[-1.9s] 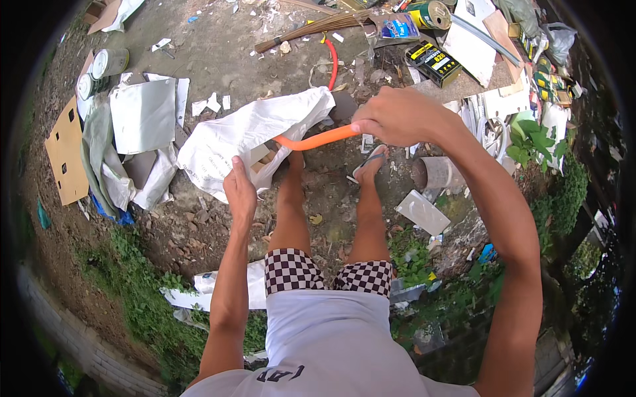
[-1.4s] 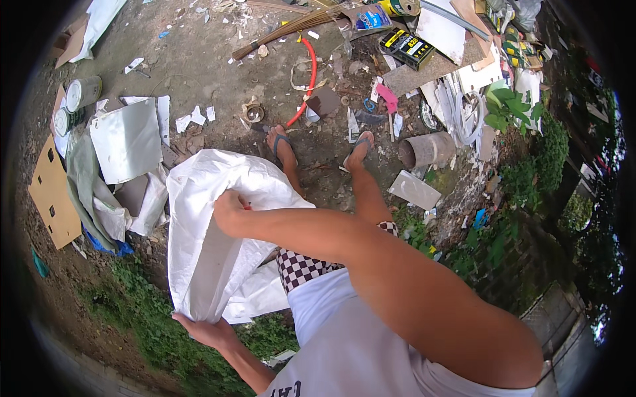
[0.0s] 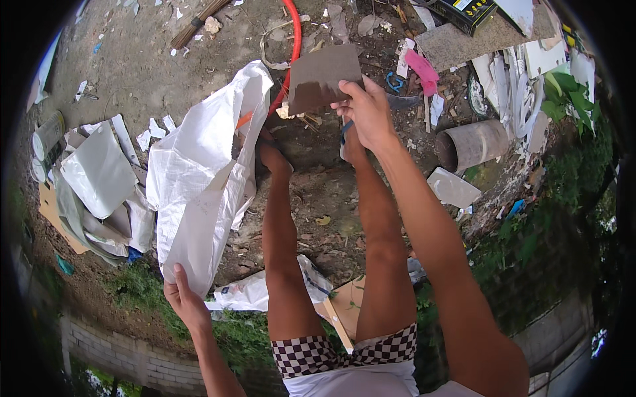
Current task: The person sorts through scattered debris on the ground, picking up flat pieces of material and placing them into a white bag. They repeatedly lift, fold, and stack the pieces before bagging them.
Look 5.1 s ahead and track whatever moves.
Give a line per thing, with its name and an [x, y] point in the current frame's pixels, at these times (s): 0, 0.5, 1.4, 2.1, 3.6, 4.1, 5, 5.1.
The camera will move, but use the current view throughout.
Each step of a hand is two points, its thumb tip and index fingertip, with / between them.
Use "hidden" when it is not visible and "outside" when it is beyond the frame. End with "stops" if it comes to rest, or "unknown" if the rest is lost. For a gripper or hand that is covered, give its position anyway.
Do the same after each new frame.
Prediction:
white woven sack: [204, 179] [217, 149] [232, 141] [225, 138] [221, 137] [220, 137] [205, 132] [203, 136]
smooth orange hose piece: [243, 120] [268, 116] [233, 148] [229, 144] [245, 128] [241, 127] [209, 127] [208, 127]
brown flat square piece: [324, 78] [222, 114] [283, 100] [263, 94] [241, 137] [244, 136] [186, 142] [183, 144]
grey plastic cup: [304, 98] [304, 98] [304, 98] [304, 98] [304, 98] [339, 94] [267, 101] [277, 99]
left hand: [168, 265]/[178, 260] [127, 152]/[151, 156] [168, 174]/[193, 131] [188, 173]/[178, 123] [187, 182]/[134, 147] [193, 191]/[142, 150] [208, 163]/[154, 120] [209, 165]/[156, 124]
right hand: [342, 82]/[339, 82] [221, 121]/[234, 118] [277, 114]/[291, 95] [264, 96]/[275, 80] [314, 71]/[326, 71] [340, 93]/[339, 77] [288, 74]/[276, 66] [289, 82]/[278, 75]

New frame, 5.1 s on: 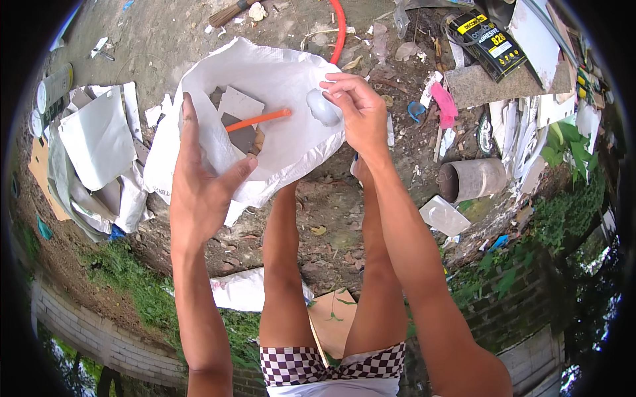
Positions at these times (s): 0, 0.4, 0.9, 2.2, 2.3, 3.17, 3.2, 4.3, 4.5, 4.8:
white woven sack: [248, 129] [253, 131] [221, 177] [199, 127] [189, 119] [221, 116] [222, 116] [222, 106] [216, 112] [208, 133]
smooth orange hose piece: [256, 120] [256, 113] hidden [217, 117] [219, 113] hidden hidden [239, 98] [236, 103] [226, 116]
red corrugated hose: [341, 32] [341, 32] [338, 51] [357, 50] [384, 54] hidden hidden [215, 101] [212, 102] [205, 120]
stick broom: [234, 11] [234, 11] [234, 11] [234, 11] [234, 11] [234, 11] [234, 11] outside [320, 2] outside
left hand: [250, 162]/[193, 101] [255, 178]/[201, 111] [183, 299]/[141, 255] [217, 158]/[169, 99] [223, 154]/[177, 92] [300, 151]/[269, 142] [300, 151]/[273, 143] [245, 131]/[194, 123] [241, 133]/[190, 127] [223, 149]/[169, 141]
right hand: [336, 93]/[327, 83] [342, 108]/[339, 96] [338, 60]/[350, 63] [353, 81]/[355, 75] [354, 65]/[355, 63] outside outside outside [287, 25]/[276, 17] outside

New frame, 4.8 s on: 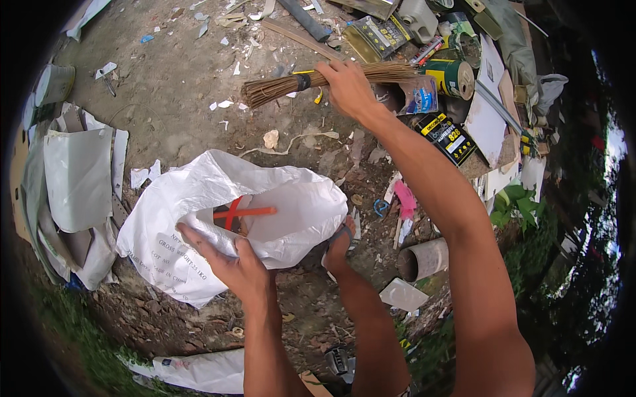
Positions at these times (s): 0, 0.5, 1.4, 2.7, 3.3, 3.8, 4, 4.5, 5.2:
white woven sack: [227, 223] [200, 254] [143, 318] [133, 319] [150, 326] [118, 374] outside hidden outside
smooth orange hose piece: [246, 211] [241, 233] [154, 284] hidden hidden hidden [133, 393] hidden hidden
stick broom: [328, 77] [552, 224] [426, 283] [322, 267] [224, 224] [441, 281] [496, 279] [502, 215] [530, 208]
left hand: [239, 242]/[185, 222] [181, 303]/[179, 293] outside outside outside unknown
right hand: [331, 81]/[320, 68] [564, 268]/[567, 212] [413, 330]/[415, 318] [329, 303]/[324, 294] [256, 279]/[258, 245] [453, 316]/[451, 311] [500, 306]/[499, 307] [514, 267]/[510, 263] [534, 279]/[536, 247]

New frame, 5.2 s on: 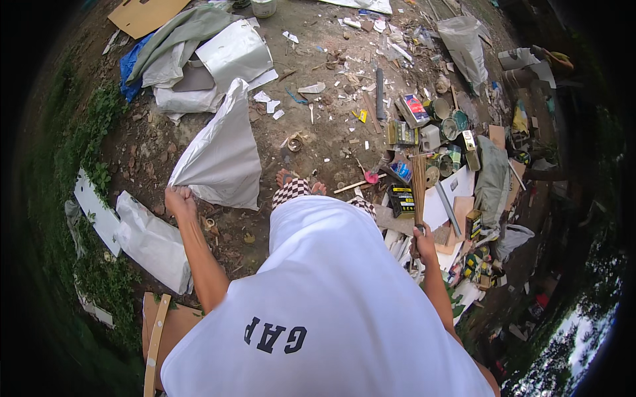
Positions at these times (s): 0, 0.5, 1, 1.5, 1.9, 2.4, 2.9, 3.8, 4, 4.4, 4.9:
white woven sack: [221, 157] [163, 221] [171, 277] [215, 235] [231, 195] [234, 193] [235, 189] [225, 193] [227, 189] [212, 181] [216, 168]
stick broom: [418, 198] [387, 185] [284, 149] [247, 185] [301, 88] [258, 120] [320, 84] [253, 119] [253, 125] [334, 76] [347, 56]
left hand: [171, 183]/[172, 190] [132, 331]/[138, 339] [174, 372]/[183, 375] [224, 303]/[232, 306] [228, 240]/[235, 244] [226, 230]/[230, 233] [227, 216]/[220, 217] [199, 225]/[207, 232] [215, 208]/[214, 216] [215, 181]/[217, 177] [217, 180]/[208, 178]
right hand: [414, 228]/[419, 221] [390, 211]/[390, 206] [312, 158]/[310, 151] [266, 185]/[264, 180] [312, 103]/[316, 96] [285, 127]/[282, 120] [324, 98]/[329, 92] [280, 124]/[277, 121] [277, 123]/[275, 120] [324, 81]/[326, 83] [331, 77]/[339, 75]

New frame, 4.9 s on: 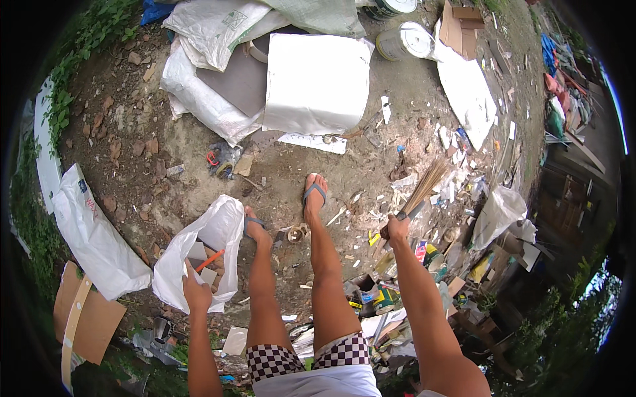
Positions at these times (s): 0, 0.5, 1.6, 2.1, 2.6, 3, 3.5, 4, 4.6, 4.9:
stick broom: [419, 194] [390, 205] [412, 158] stops
large glossy white sheet: [316, 84] [317, 82] [299, 185] [292, 201] [302, 194] [310, 184] [284, 196] [301, 188] stops
left hand: [202, 283]/[188, 264] [290, 89]/[267, 88] [306, 222]/[314, 215] [270, 230]/[255, 223] [303, 219]/[299, 192] [335, 220]/[320, 197] [296, 224]/[272, 200] [280, 218]/[291, 191] [279, 205]/[284, 183] [285, 175]/[279, 168]
right hand: [390, 216]/[397, 217] [378, 245]/[388, 240] [362, 160]/[352, 162] [324, 192]/[326, 177] [326, 208]/[319, 190] [333, 200]/[334, 195] [322, 205]/[321, 197] [329, 183]/[332, 183] [324, 210]/[312, 196] [323, 209]/[310, 196]

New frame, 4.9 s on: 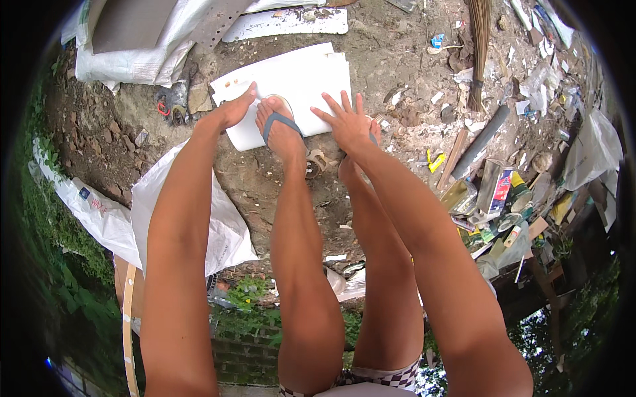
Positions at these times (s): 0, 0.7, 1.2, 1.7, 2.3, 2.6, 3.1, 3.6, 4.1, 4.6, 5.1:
left hand: [261, 88]/[261, 79] [211, 171]/[220, 156] [149, 194]/[183, 176] [121, 248]/[154, 229] [134, 307]/[163, 294] [94, 304]/[122, 279] [87, 263]/[117, 247] [83, 286]/[110, 269] unknown
right hand: [343, 125]/[319, 108] [382, 181]/[393, 168] [462, 361]/[460, 354] [456, 366]/[453, 358] [508, 304]/[500, 296] [452, 296]/[447, 292] [445, 308]/[449, 306] [506, 262]/[494, 253] [374, 306]/[378, 297] [354, 336]/[350, 327] [396, 332]/[399, 317]

